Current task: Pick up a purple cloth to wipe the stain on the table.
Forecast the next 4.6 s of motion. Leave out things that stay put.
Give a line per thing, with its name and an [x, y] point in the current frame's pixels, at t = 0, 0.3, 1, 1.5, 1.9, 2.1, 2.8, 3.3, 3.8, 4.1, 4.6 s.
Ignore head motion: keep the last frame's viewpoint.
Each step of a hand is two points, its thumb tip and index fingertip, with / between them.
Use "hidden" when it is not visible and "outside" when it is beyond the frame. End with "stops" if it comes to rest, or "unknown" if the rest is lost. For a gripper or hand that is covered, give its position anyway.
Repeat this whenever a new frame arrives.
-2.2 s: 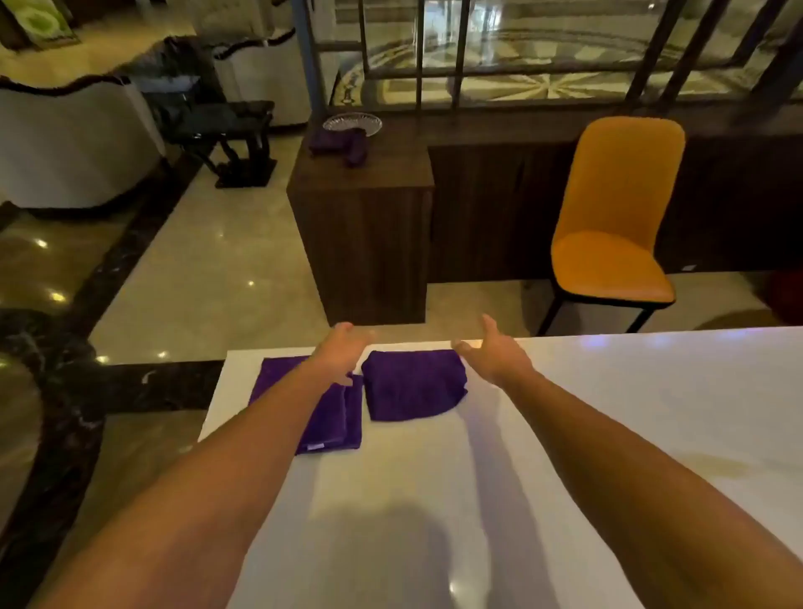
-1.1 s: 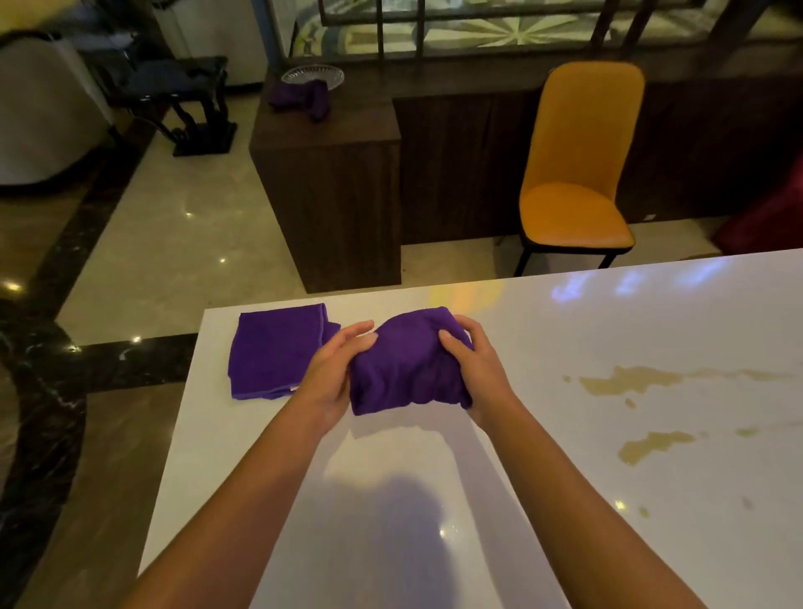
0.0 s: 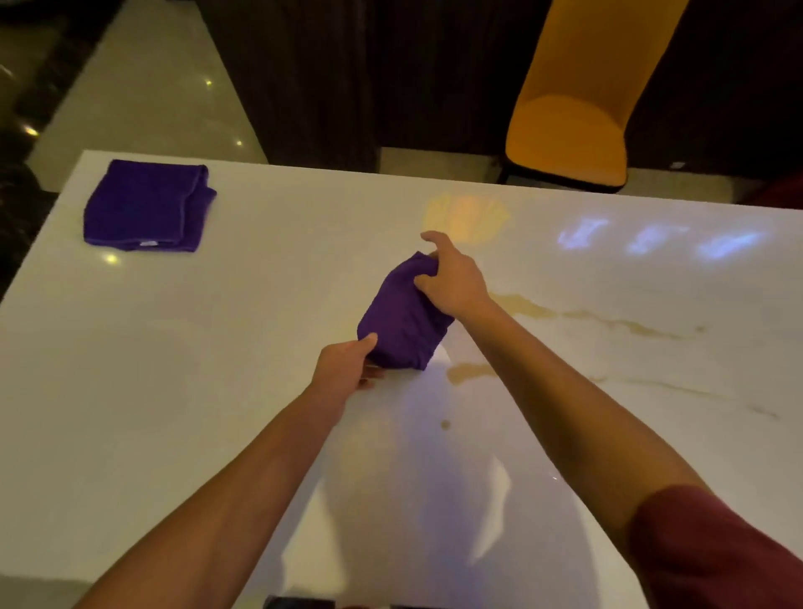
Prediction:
dark purple cloth: [406, 314] [408, 304] [369, 284] [426, 309] [480, 323] [472, 261] [533, 336] [553, 320] [616, 295] [660, 326] [662, 302]
left hand: [374, 336]/[377, 350] [336, 335]/[324, 319] [320, 327]/[306, 310] [331, 327]/[309, 309] [403, 294]/[378, 279] [400, 293]/[374, 277] [402, 298]/[375, 280] [407, 300]/[380, 283] [536, 286]/[502, 269] stops
right hand: [419, 279]/[425, 236] [417, 268]/[428, 235] [347, 286]/[357, 257] [410, 315]/[413, 284] [464, 327]/[467, 293] [458, 264]/[464, 237] [515, 337]/[527, 310] [543, 327]/[553, 296] [609, 298]/[621, 273] [647, 332]/[661, 303] [650, 305]/[662, 278]

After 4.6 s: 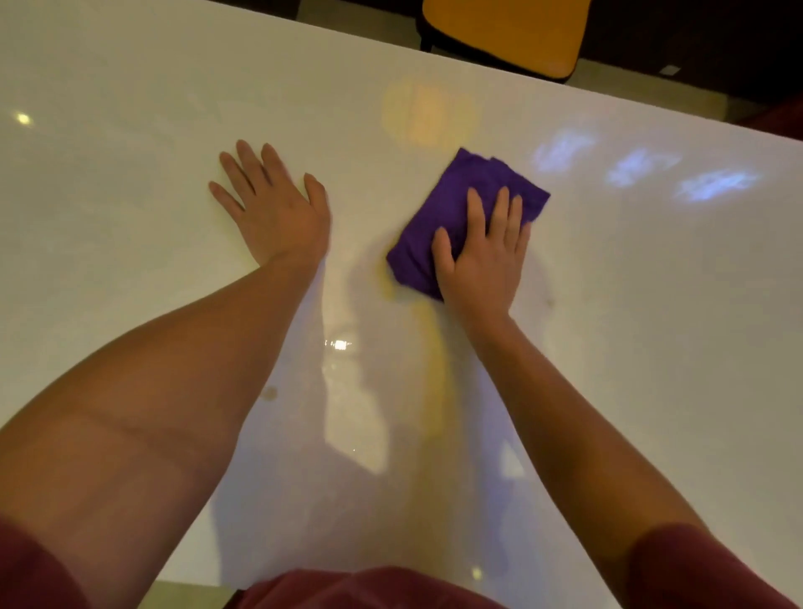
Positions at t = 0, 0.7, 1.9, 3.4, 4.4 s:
dark purple cloth: [467, 226] [499, 341] [576, 307] [238, 396] [74, 341]
left hand: [300, 180]/[256, 153] [332, 192]/[309, 170] [463, 230]/[454, 196] outside outside
right hand: [443, 228]/[476, 193] [453, 328]/[495, 290] [534, 309]/[554, 262] [181, 413]/[210, 349] [3, 366]/[24, 306]

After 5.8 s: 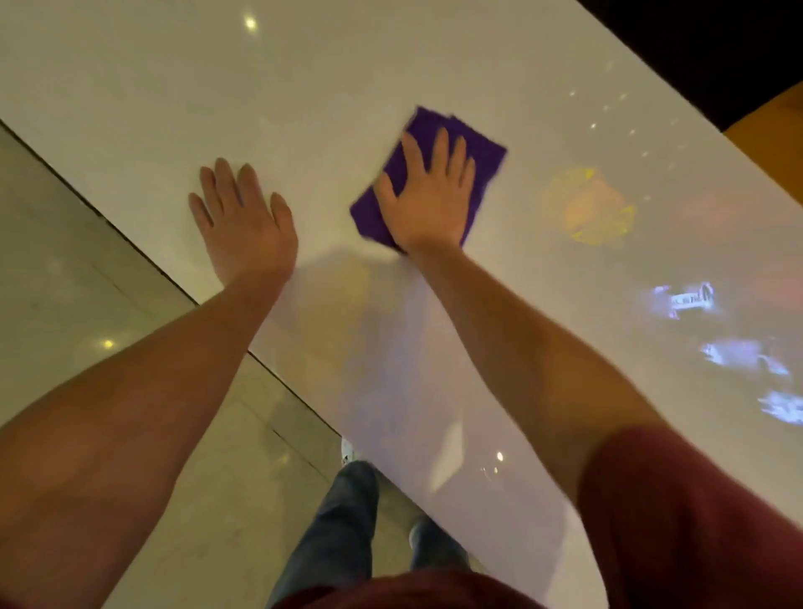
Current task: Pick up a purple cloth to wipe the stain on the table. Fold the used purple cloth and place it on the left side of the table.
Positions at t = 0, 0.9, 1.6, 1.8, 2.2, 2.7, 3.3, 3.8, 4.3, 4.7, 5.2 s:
dark purple cloth: [428, 180] [777, 425] [673, 601] [594, 519] [495, 368] [442, 259] [462, 378] [516, 231] [407, 34] outside outside
left hand: [269, 197]/[237, 169] [534, 326]/[528, 287] [538, 324]/[525, 284] [504, 299]/[490, 260] [338, 280]/[317, 240] [334, 272]/[318, 245] [393, 314]/[406, 316] [537, 160]/[521, 188] outside outside outside
right hand: [384, 175]/[413, 139] [765, 411]/[799, 394] [659, 598]/[712, 574] [571, 515]/[627, 484] [465, 364]/[512, 328] [415, 250]/[444, 225] [492, 326]/[496, 334] [625, 162]/[562, 167] [471, 67]/[439, 75] outside outside

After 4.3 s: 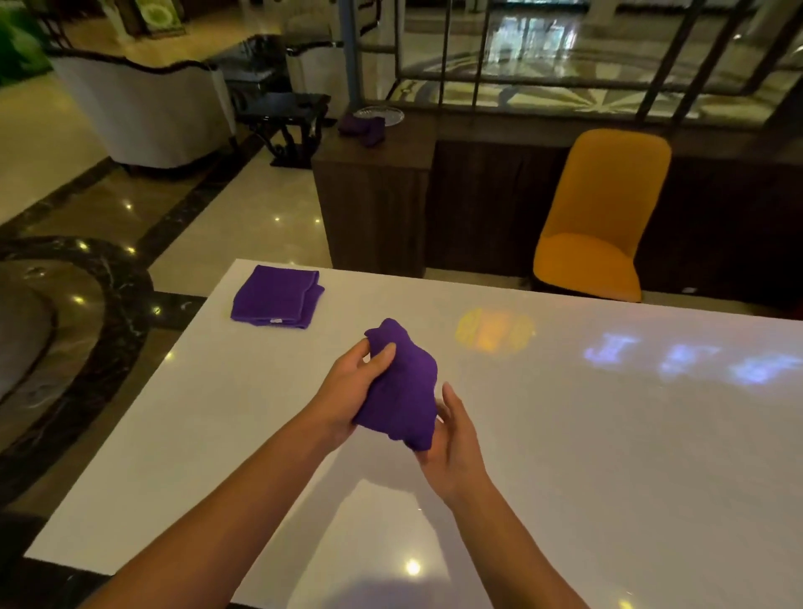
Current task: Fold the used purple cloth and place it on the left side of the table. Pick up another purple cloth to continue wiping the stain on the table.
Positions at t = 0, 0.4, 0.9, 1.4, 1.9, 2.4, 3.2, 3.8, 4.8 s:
dark purple cloth: [399, 385] [387, 355] [381, 318] [370, 315] [368, 312] [373, 307] stops
purple cloth with white tag: [276, 298] [276, 298] [276, 298] [276, 298] [276, 298] [284, 303] [363, 343] [420, 400] [392, 483]
left hand: [394, 347]/[398, 339] [369, 309]/[373, 306] [355, 288]/[359, 273] [347, 300]/[341, 282] [343, 299]/[348, 282] [262, 289]/[254, 294] [324, 330]/[321, 312] [282, 428]/[263, 415] [263, 438]/[253, 420]
right hand: [437, 386]/[416, 386] [421, 331]/[413, 328] [404, 295]/[410, 279] [385, 297]/[402, 280] [365, 305]/[378, 289] [326, 319]/[332, 306] [376, 320]/[388, 317] [429, 375]/[442, 351] [352, 491]/[360, 455]

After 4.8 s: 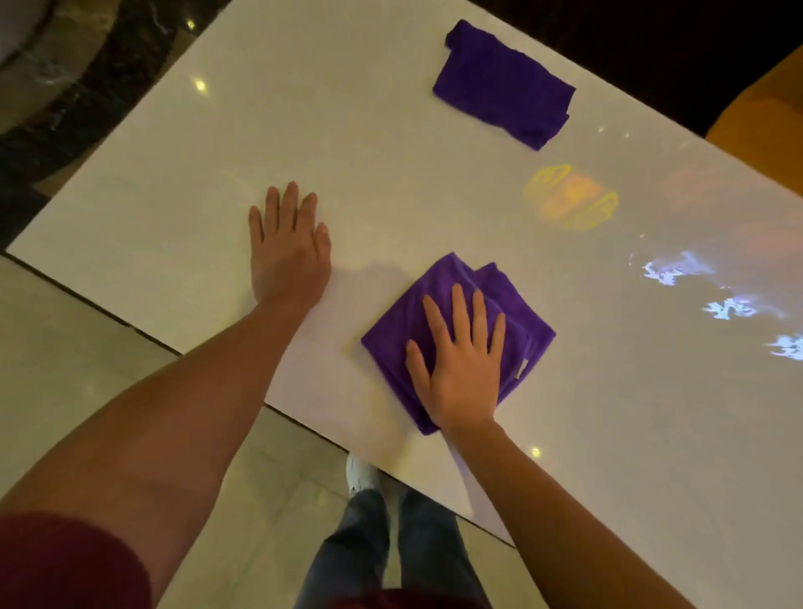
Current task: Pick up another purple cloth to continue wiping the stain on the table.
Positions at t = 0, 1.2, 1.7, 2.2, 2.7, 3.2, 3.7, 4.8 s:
purple cloth with white tag: [457, 342] [525, 351] [504, 309] [526, 377] [600, 469] [573, 365] [645, 514] [774, 474]
left hand: [315, 226]/[305, 197] [405, 356]/[367, 322] [395, 360]/[368, 329] [400, 360]/[367, 331] [473, 407]/[442, 376] [500, 417]/[468, 385] [507, 417]/[469, 385] [701, 407]/[667, 375]
right hand: [412, 336]/[432, 297] [491, 358]/[502, 317] [476, 315]/[494, 273] [495, 389]/[513, 347] [583, 491]/[579, 444] [555, 382]/[560, 342] [628, 533]/[634, 485] [772, 485]/[772, 443]

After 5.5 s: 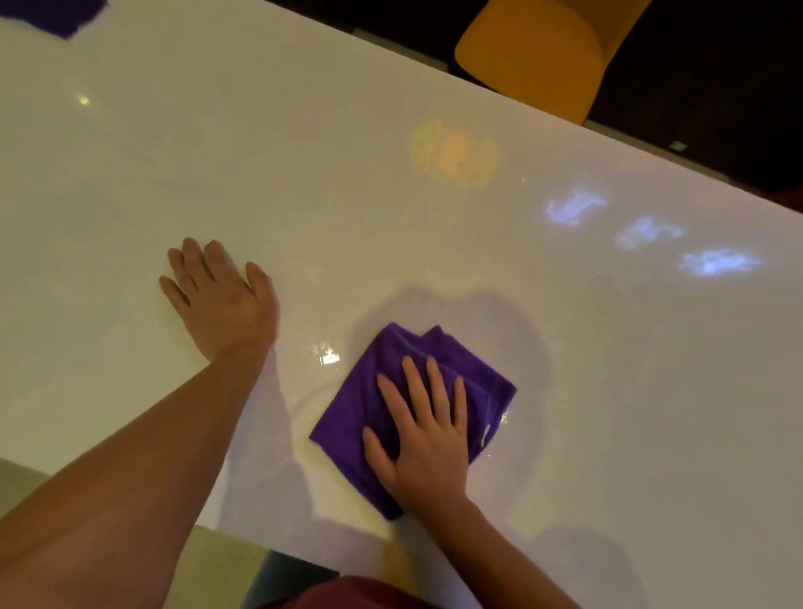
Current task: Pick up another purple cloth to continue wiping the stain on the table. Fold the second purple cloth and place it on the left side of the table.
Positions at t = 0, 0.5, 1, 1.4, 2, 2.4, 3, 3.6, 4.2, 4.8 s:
purple cloth with white tag: [412, 416] [399, 279] [589, 352] [597, 228] [528, 271] [363, 145] [138, 105] [376, 213] [347, 441] outside
left hand: [243, 269]/[205, 251] [248, 274]/[217, 250] [462, 294]/[447, 255] [472, 293]/[455, 255] [387, 264]/[380, 220] [14, 223]/outside outside [28, 242]/[8, 216] [252, 453]/[254, 417] outside
right hand: [368, 423]/[385, 376] [362, 274]/[388, 241] [552, 336]/[581, 313] [568, 209]/[591, 193] [492, 263]/[519, 239] [321, 130]/[358, 108] [73, 107]/[113, 73] [337, 210]/[369, 184] [307, 457]/[322, 420] outside

